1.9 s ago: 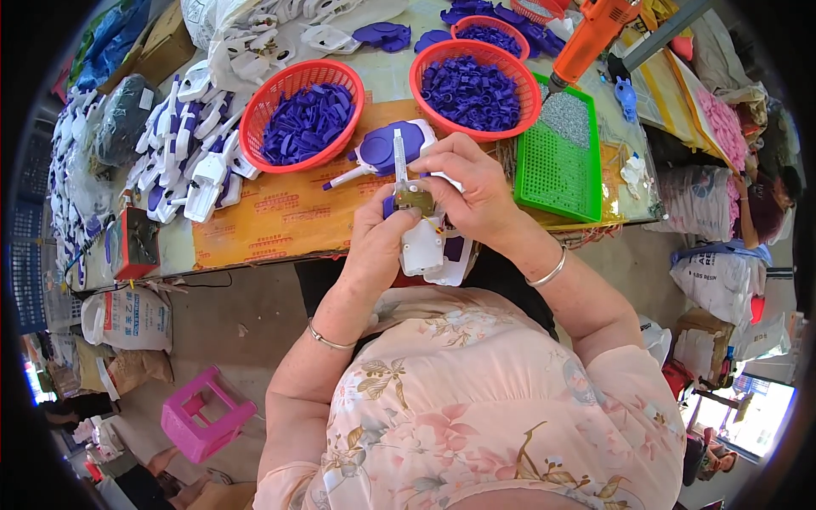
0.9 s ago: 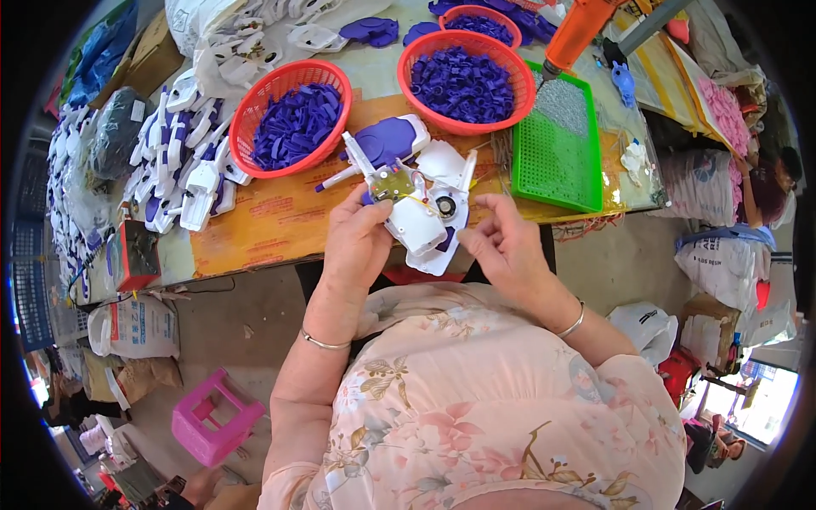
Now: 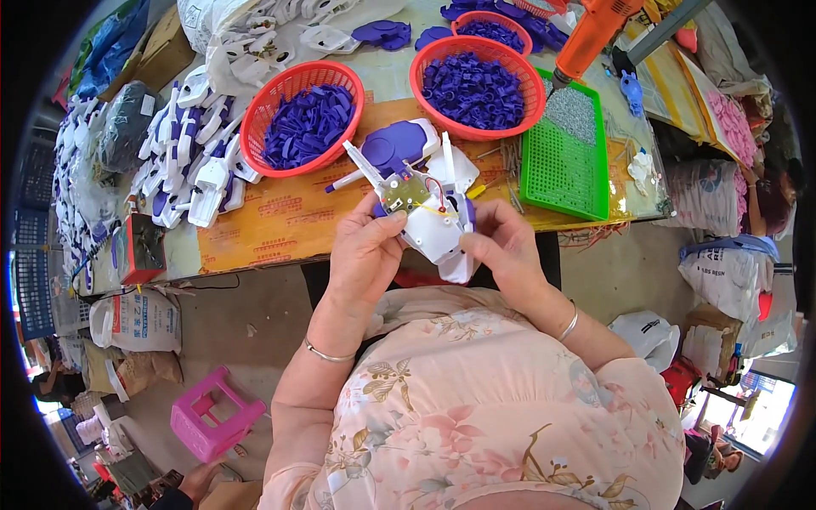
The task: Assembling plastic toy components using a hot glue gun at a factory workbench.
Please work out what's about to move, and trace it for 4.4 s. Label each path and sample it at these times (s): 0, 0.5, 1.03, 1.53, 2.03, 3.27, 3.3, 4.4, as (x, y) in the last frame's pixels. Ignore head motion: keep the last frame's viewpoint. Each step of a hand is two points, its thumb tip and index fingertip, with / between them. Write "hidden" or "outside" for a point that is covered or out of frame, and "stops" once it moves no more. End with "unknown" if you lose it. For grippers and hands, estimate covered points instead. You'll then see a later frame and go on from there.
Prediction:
white and purple toy shell half with circuit board: (411, 208) (411, 200) (419, 198) (422, 200) (437, 208) (427, 203) (427, 203) (405, 202)
white and purple toy shell half with speaker: (459, 222) (453, 163) (453, 163) (453, 163) (480, 206) (469, 159) (469, 159) (456, 207)
left hand: (401, 213)/(405, 178) (432, 214)/(421, 183) (442, 220)/(433, 184) (444, 217)/(442, 188) (440, 218)/(433, 184) (448, 221)/(433, 185) (448, 221)/(433, 185) (392, 209)/(392, 174)
right hand: (463, 237)/(473, 222) (425, 208)/(430, 195) (426, 205)/(435, 204) (433, 204)/(439, 206) (488, 200)/(503, 168) (435, 210)/(442, 206) (435, 211)/(442, 205) (454, 255)/(450, 240)

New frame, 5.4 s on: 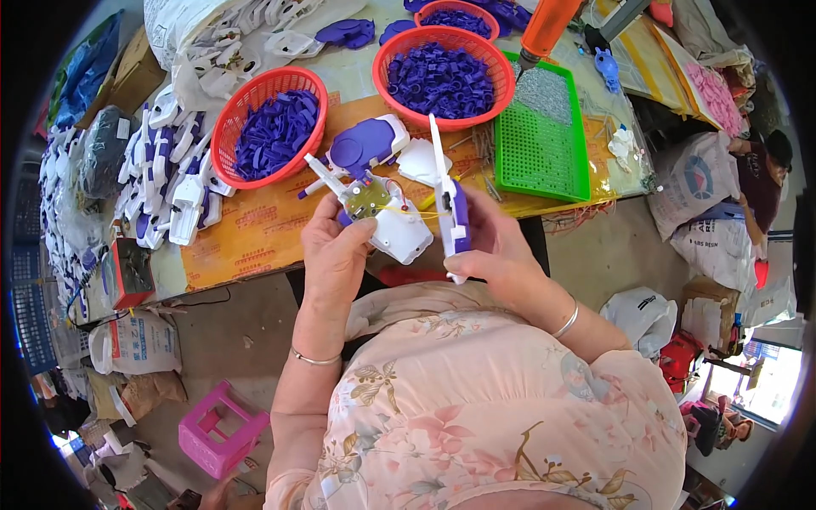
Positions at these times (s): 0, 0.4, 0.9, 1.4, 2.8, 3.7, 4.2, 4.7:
white and purple toy shell half with circuit board: (380, 213) (390, 210) (383, 208) (385, 216) (406, 227) (399, 234) (401, 238) (400, 241)
white and purple toy shell half with speaker: (451, 210) (426, 187) (418, 193) (414, 203) (431, 202) (426, 204) (418, 215) (417, 219)
left hand: (372, 221)/(364, 182) (396, 224)/(386, 181) (395, 222)/(381, 179) (402, 219)/(390, 181) (410, 247)/(404, 187) (403, 253)/(398, 191) (402, 252)/(390, 183) (406, 261)/(398, 184)
right hand: (448, 262)/(445, 189) (431, 247)/(429, 160) (427, 248)/(429, 168) (423, 247)/(424, 179) (440, 248)/(430, 178) (442, 252)/(441, 181) (437, 259)/(437, 192) (441, 263)/(438, 199)

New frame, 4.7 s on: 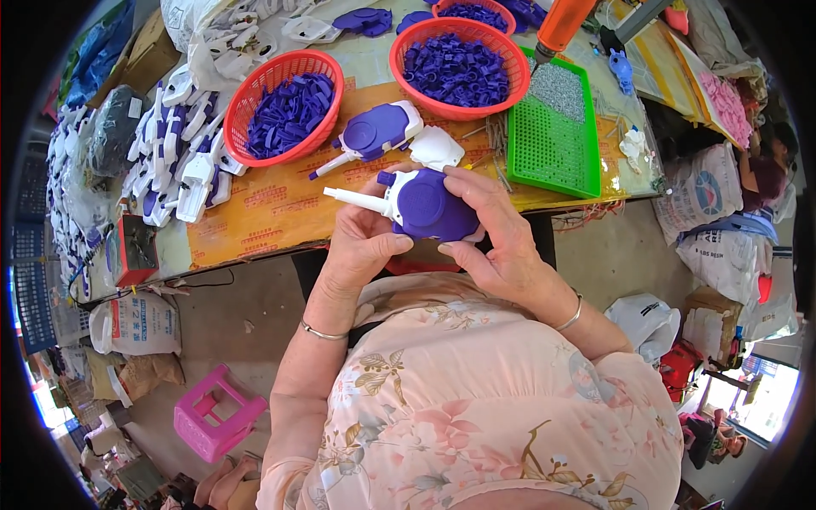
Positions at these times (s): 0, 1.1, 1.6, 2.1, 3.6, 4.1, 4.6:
left hand: (416, 244)/(411, 169) (426, 230)/(408, 167) (425, 230)/(406, 166) (423, 230)/(403, 165) (429, 233)/(408, 168) (422, 230)/(408, 175) (421, 229)/(403, 167)
right hand: (450, 250)/(450, 184) (448, 243)/(439, 189) (448, 241)/(440, 186) (446, 240)/(441, 183) (450, 243)/(437, 192) (448, 252)/(432, 200) (442, 238)/(433, 193)

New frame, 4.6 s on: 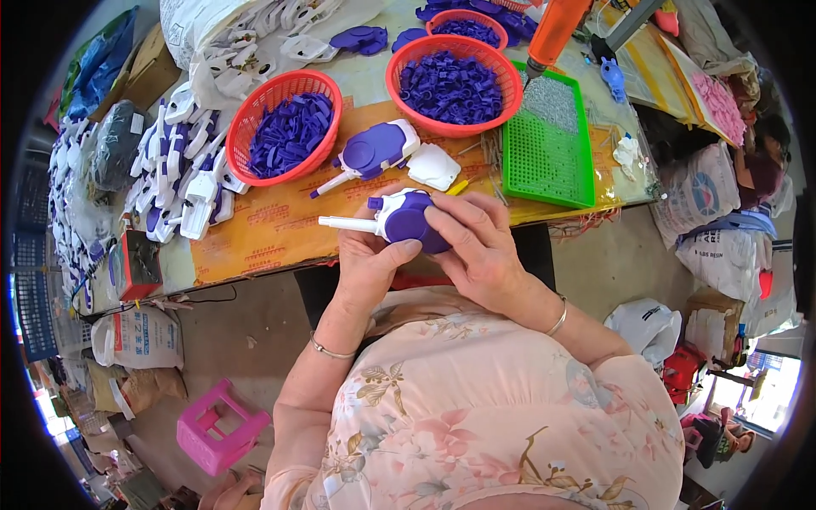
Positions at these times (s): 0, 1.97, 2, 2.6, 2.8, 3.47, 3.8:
white and purple toy shell half with circuit board: (395, 235) (408, 231) (408, 231) (415, 229) (416, 230) (415, 227) (398, 215)
white and purple toy shell half with speaker: (412, 221) (415, 209) (415, 209) (422, 206) (423, 207) (425, 204) (406, 191)
left hand: (420, 245)/(401, 185) (429, 233)/(407, 188) (430, 233)/(408, 187) (444, 235)/(423, 186) (443, 235)/(421, 185) (443, 233)/(422, 183) (410, 207)/(405, 178)
right hand: (441, 252)/(431, 210) (440, 223)/(435, 207) (440, 224)/(433, 208) (447, 222)/(425, 202) (449, 224)/(431, 207) (445, 220)/(424, 196) (445, 263)/(439, 215)

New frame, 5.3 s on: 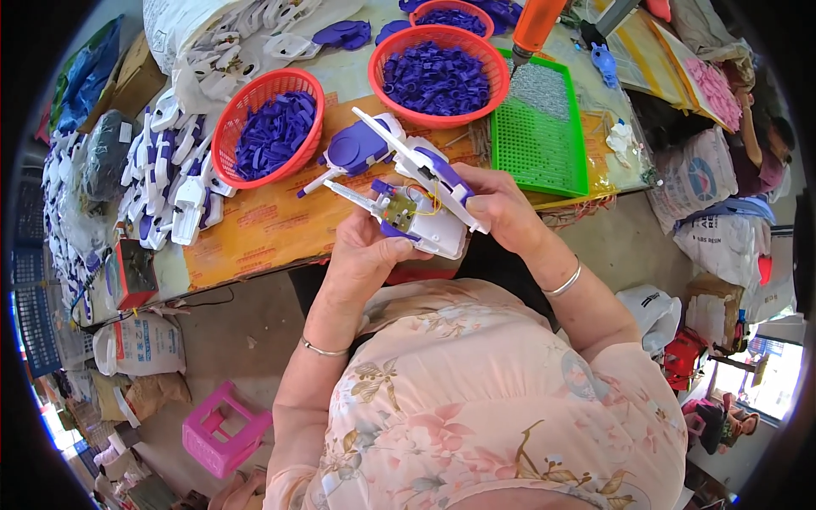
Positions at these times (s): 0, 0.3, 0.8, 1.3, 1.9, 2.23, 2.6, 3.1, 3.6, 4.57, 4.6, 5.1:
white and purple toy shell half with circuit board: (412, 219) (413, 220) (403, 222) (402, 233) (394, 238) (387, 244) (384, 236) (387, 237) (397, 229) (408, 252) (409, 252) (408, 272)
white and purple toy shell half with speaker: (435, 175) (435, 176) (419, 196) (420, 203) (417, 212) (409, 230) (406, 223) (411, 222) (421, 214) (428, 227) (428, 228) (422, 244)
left hand: (411, 242)/(405, 181) (414, 241)/(405, 182) (415, 231)/(405, 181) (407, 220)/(403, 193) (402, 225)/(397, 197) (396, 215)/(392, 200) (402, 213)/(401, 198) (401, 228)/(402, 201) (399, 230)/(388, 199) (385, 242)/(392, 234) (385, 245)/(392, 238) (384, 271)/(390, 264)
right hand: (460, 203)/(431, 187) (461, 211)/(432, 187) (450, 239)/(427, 189) (451, 247)/(427, 205) (445, 249)/(428, 193) (423, 271)/(421, 195) (409, 264)/(419, 190) (412, 261)/(421, 183) (421, 253)/(438, 176) (438, 269)/(429, 192) (439, 271)/(429, 195) (438, 281)/(432, 208)

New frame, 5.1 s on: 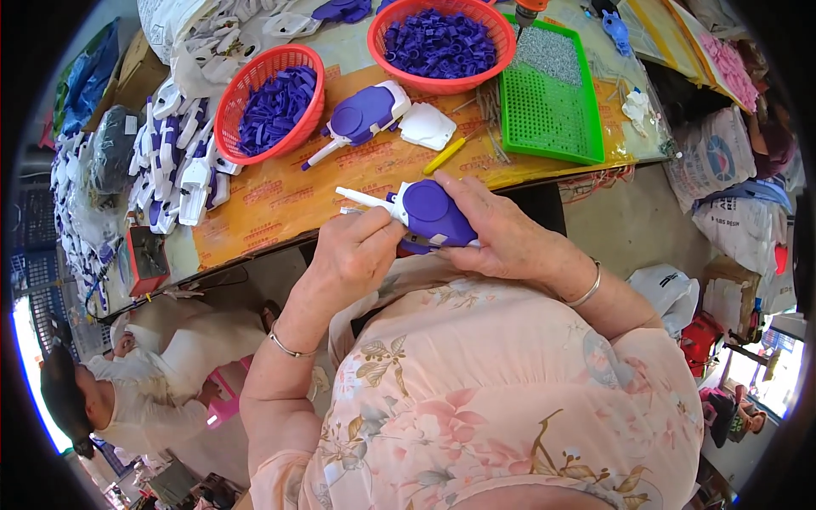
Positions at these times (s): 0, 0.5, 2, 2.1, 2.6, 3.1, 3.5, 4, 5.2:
white and purple toy shell half with circuit board: (416, 242) (414, 243) (407, 228) stops
left hand: (391, 241)/(396, 234) (382, 242)/(393, 228) (381, 238)/(367, 202) (401, 239)/(383, 189) (418, 238)/(404, 180) (418, 242)/(397, 175) (417, 250)/(399, 177) (418, 254)/(403, 179) (425, 238)/(409, 182)

